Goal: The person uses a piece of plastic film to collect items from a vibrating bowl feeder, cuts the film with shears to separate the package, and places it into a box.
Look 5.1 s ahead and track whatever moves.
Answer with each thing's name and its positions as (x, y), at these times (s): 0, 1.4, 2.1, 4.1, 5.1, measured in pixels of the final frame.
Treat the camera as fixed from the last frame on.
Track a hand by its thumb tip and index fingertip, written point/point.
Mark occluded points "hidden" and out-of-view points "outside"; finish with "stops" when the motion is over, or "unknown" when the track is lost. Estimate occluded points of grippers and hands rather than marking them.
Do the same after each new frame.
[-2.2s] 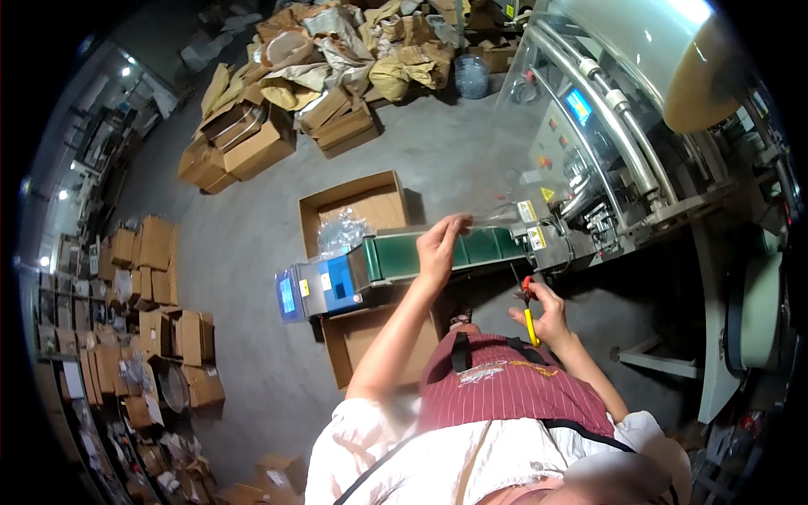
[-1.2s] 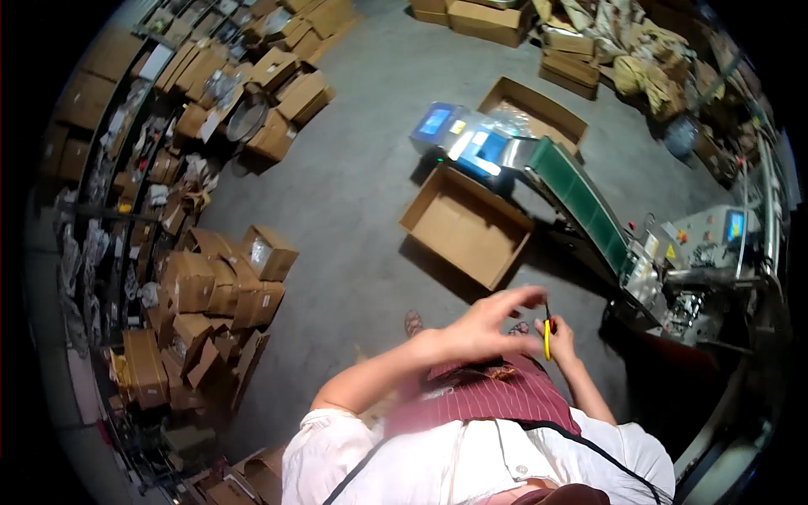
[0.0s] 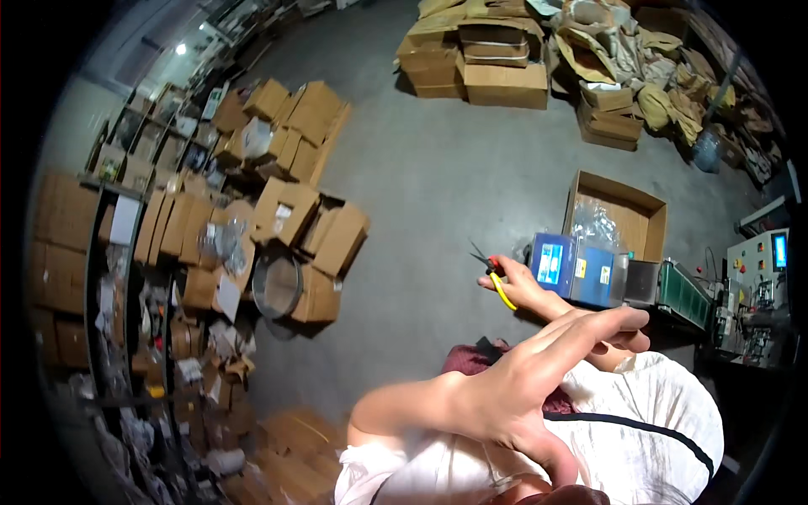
red and yellow scissors: (494, 271) (663, 173) (749, 255) (756, 276) (775, 256)
left hand: (560, 499)/(633, 309) (624, 67)/(627, 72) (733, 156)/(732, 158) (770, 276)/(766, 283) (768, 280)/(765, 284)
right hand: (482, 284)/(493, 264) (669, 172)/(671, 182) (755, 254)/(747, 255) (757, 273)/(755, 277) (776, 247)/(774, 262)

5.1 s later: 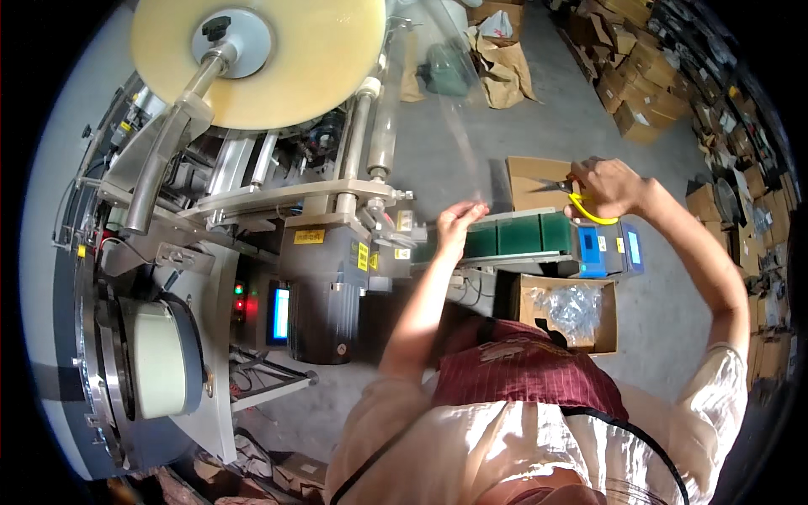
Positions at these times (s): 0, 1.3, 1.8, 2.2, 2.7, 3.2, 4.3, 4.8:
red and yellow scissors: (572, 193) (532, 172) (533, 175) (537, 179) (536, 176) (560, 191) (542, 209) (547, 229)
left hand: (480, 207)/(483, 204) (482, 209)/(487, 207) (482, 211)/(486, 210) (483, 213)/(486, 211) (483, 213)/(487, 210) (482, 218)/(484, 213) (500, 204)/(497, 192) (499, 196)/(496, 192)
right hand: (571, 206)/(584, 180) (537, 202)/(555, 151) (534, 202)/(550, 154) (540, 209)/(560, 163) (544, 203)/(555, 161) (563, 222)/(583, 182) (534, 207)/(539, 203) (537, 223)/(549, 226)

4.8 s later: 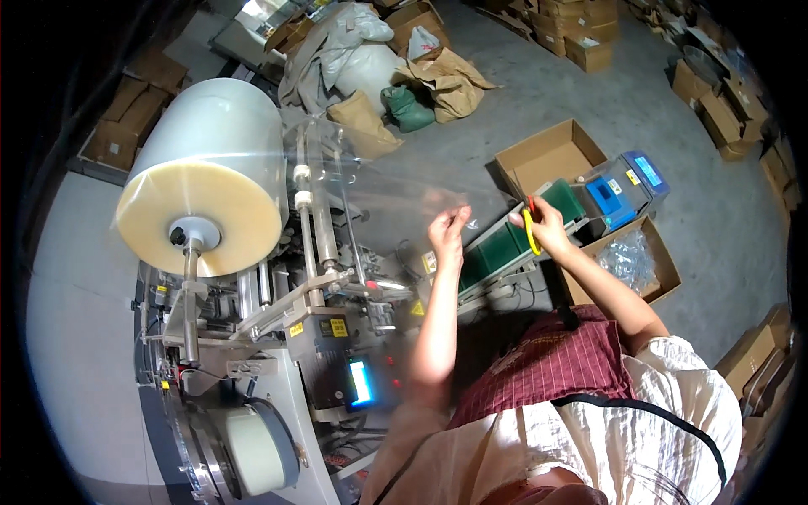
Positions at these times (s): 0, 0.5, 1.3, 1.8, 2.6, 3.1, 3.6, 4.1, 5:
red and yellow scissors: (526, 216) (509, 259) (503, 247) (503, 248) (506, 255) (500, 239) (505, 235) (502, 226) (503, 216)
left hand: (468, 212)/(466, 209) (477, 203)/(476, 203) (480, 199)/(477, 198) (477, 202)/(476, 203) (480, 202)/(479, 201) (484, 200)/(484, 200) (485, 198)/(484, 201) (488, 199)/(486, 204) (490, 210)/(489, 211)
right hand: (512, 217)/(529, 211) (498, 270)/(502, 264) (489, 254)/(491, 251) (490, 252)/(496, 255) (493, 258)/(500, 268) (487, 239)/(494, 248) (492, 238)/(502, 250) (492, 237)/(501, 232) (491, 227)/(502, 211)

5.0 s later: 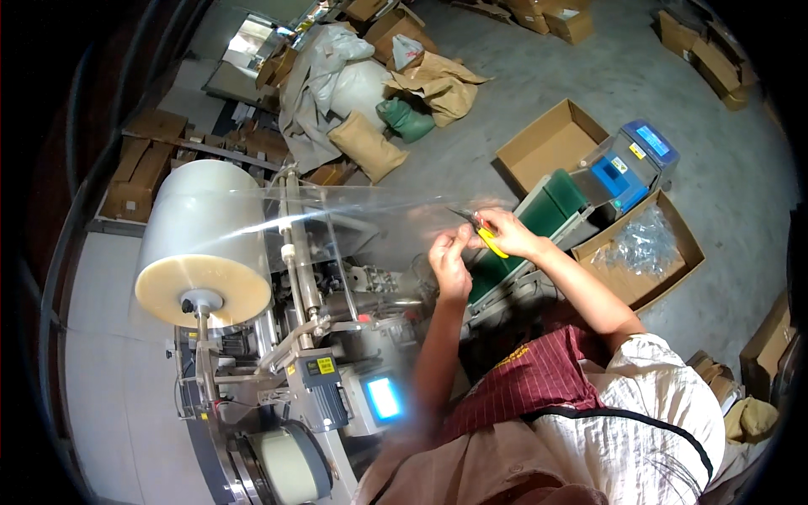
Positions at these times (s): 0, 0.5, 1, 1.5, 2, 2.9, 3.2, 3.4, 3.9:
red and yellow scissors: (482, 231) (480, 234) (465, 225) (490, 223) (439, 216) (452, 191) (452, 197) (458, 220) (481, 235)
clear plastic film sheet: (385, 231) (383, 236) (381, 239) (383, 242) (377, 242) (361, 229) stops
left hand: (464, 230)/(465, 230) (468, 243)/(469, 238) (466, 248)/(469, 235) (457, 251)/(458, 240) (461, 260)/(458, 262) (431, 236)/(427, 233) (430, 234)/(425, 234) (426, 238)/(421, 237) (425, 238)/(421, 239)
right hand: (471, 245)/(482, 225) (466, 248)/(478, 223) (449, 238)/(464, 213) (470, 235)/(489, 225) (432, 240)/(426, 206) (441, 209)/(447, 197) (440, 217)/(446, 200) (452, 245)/(463, 209) (473, 268)/(484, 214)

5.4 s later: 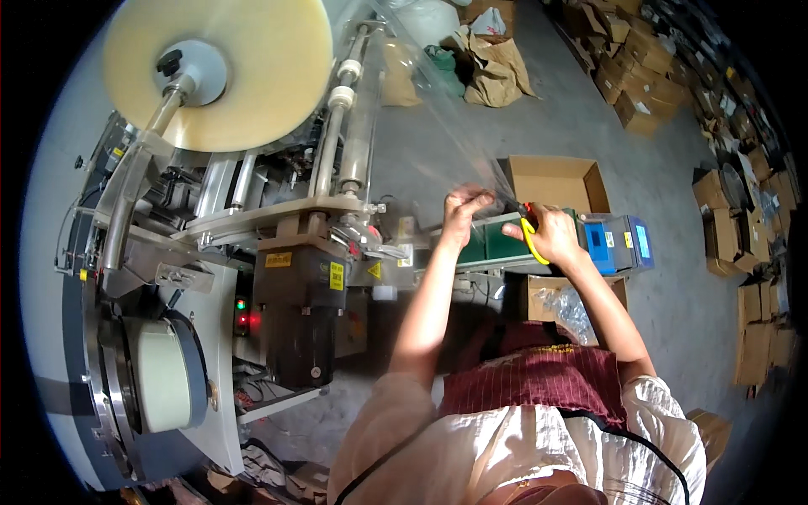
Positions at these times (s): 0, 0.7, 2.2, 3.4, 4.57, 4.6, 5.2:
red and yellow scissors: (525, 221) (532, 232) (524, 223) (507, 202) (518, 275) (530, 284) (568, 335)
clear plastic film sheet: (437, 133) (433, 140) (440, 133) (436, 127) (394, 128) stops
clear plastic film offcut: hidden hidden hidden hidden (469, 262) (471, 265) (498, 281)
left hand: (490, 198)/(488, 194) (489, 208)/(488, 204) (491, 211)/(491, 207) (493, 215)/(493, 211) (474, 266)/(478, 266) (470, 273)/(474, 274) (500, 268)/(500, 264)
right hand: (505, 232)/(533, 216) (514, 242)/(538, 224) (506, 233)/(536, 225) (492, 218)/(523, 199) (522, 280)/(534, 273) (529, 291)/(541, 286) (571, 345)/(574, 341)

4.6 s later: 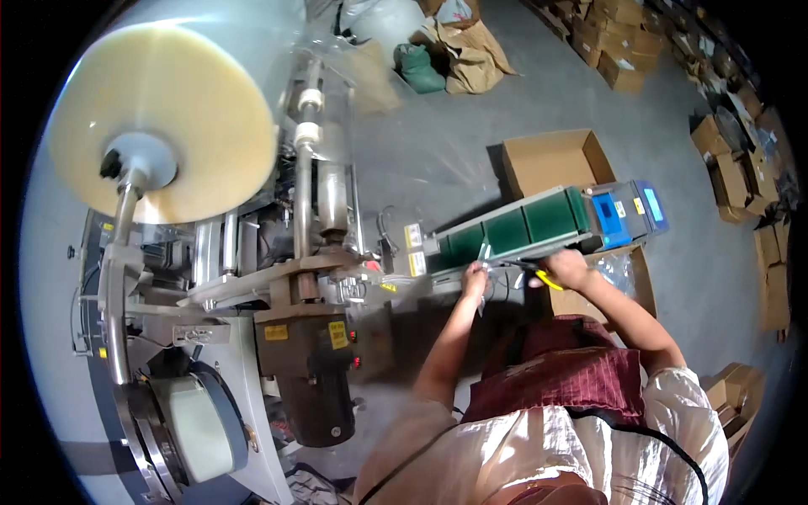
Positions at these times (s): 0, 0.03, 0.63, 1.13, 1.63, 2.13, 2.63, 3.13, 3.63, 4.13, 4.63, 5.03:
red and yellow scissors: (535, 270) (549, 276) (596, 318) (618, 333) (573, 317) (577, 324) (570, 326) (591, 291) (616, 311) (512, 407) outside (260, 493)
clear plastic film offcut: (484, 263) (486, 265) (515, 279) (540, 337) (527, 370) (514, 401) (500, 428) (461, 465) (424, 495) hidden hidden hidden
left hand: (490, 265)/(494, 265) (486, 273)/(491, 273) (516, 266)/(515, 262) (540, 342)/(534, 341) (527, 289)/(525, 276) (522, 324)/(515, 313) (507, 432)/(492, 432) (534, 459)/(513, 464) (439, 491)/(423, 492) (432, 493)/(419, 494) (481, 498)/(470, 502) (468, 491)/(458, 494)
right hand: (540, 274)/(551, 265) (548, 284)/(560, 276) (598, 329)/(601, 324) (624, 341)/(621, 335) (575, 322)/(574, 321) (580, 334)/(578, 326) (580, 328)/(575, 322) (597, 289)/(589, 283) (618, 310)/(619, 306) (518, 404)/(511, 395) (287, 494)/(273, 500) (320, 491)/(313, 493)

